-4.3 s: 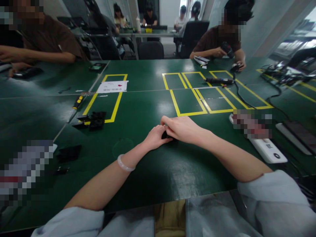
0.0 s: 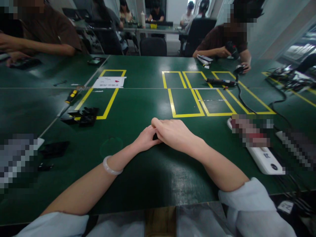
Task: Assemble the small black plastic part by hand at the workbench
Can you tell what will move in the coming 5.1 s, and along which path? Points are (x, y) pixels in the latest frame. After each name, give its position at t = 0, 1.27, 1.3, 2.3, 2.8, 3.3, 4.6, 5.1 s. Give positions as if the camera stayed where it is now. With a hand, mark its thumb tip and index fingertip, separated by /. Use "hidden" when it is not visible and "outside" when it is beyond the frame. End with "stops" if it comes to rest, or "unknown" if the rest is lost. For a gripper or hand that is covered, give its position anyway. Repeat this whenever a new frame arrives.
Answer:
right hand: (159, 128)/(155, 128) (152, 131)/(155, 130) (152, 131)/(156, 131) (152, 131)/(156, 130) (152, 131)/(155, 129) (153, 130)/(155, 128) (151, 133)/(154, 130) (155, 130)/(154, 129)

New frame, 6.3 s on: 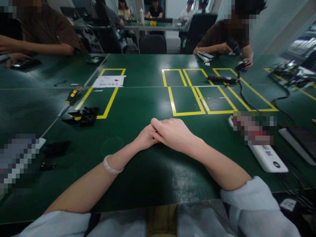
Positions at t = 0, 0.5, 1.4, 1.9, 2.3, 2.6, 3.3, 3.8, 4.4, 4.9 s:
right hand: (151, 131)/(155, 128) (154, 129)/(155, 128) (156, 129)/(154, 127) (156, 129)/(154, 128) (157, 129)/(154, 129) (150, 132)/(155, 131) (156, 129)/(155, 129) stops

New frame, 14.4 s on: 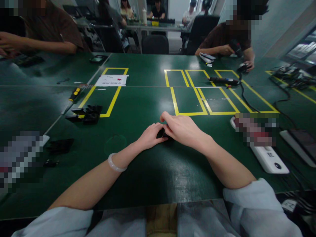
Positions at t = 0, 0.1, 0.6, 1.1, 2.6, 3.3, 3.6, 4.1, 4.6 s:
small thin metal tool: (163, 124) (164, 124) (166, 126) (164, 126) (181, 126) (179, 128) (174, 129) stops
right hand: (165, 124)/(163, 122) (165, 124)/(163, 122) (166, 123)/(165, 122) (162, 125)/(163, 124) (180, 121)/(179, 121) (179, 121)/(180, 122) (177, 126)/(175, 124) (177, 126)/(175, 124) (177, 125)/(180, 126)

